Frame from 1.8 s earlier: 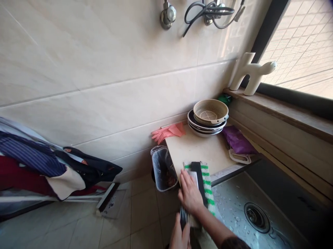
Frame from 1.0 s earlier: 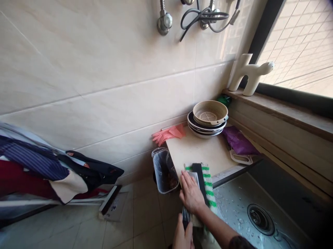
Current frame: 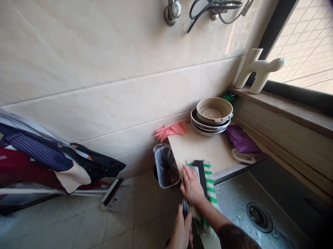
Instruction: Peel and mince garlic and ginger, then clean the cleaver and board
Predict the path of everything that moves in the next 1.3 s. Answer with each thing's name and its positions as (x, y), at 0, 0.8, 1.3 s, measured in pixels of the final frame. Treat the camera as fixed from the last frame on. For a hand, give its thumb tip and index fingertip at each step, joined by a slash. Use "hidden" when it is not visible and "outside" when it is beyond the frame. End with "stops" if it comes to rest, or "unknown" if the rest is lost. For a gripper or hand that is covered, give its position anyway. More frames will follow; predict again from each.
steel cleaver with dark handle: (191, 189) (184, 167) (217, 183)
left hand: (193, 204)/(184, 200) (192, 189)/(186, 178) (226, 232)/(221, 206)
right hand: (184, 181)/(182, 167) (202, 176)/(206, 160) (220, 236)/(220, 205)

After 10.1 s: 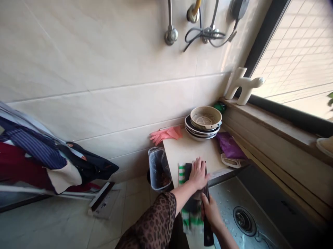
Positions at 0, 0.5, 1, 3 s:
steel cleaver with dark handle: (201, 184) (212, 206) (212, 222) (212, 203)
left hand: (211, 174)/(205, 162) (201, 222)/(207, 214) outside/(209, 231) (200, 191)/(199, 178)
right hand: (203, 195)/(204, 202) (223, 229)/(220, 231) outside/(218, 245) (217, 225)/(221, 238)

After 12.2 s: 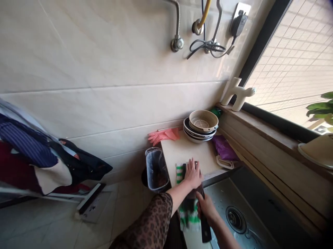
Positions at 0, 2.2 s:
steel cleaver with dark handle: (196, 184) (180, 179)
left hand: (203, 176)/(199, 162) (180, 198)/(180, 201)
right hand: (198, 192)/(198, 199) (172, 176)/(175, 165)

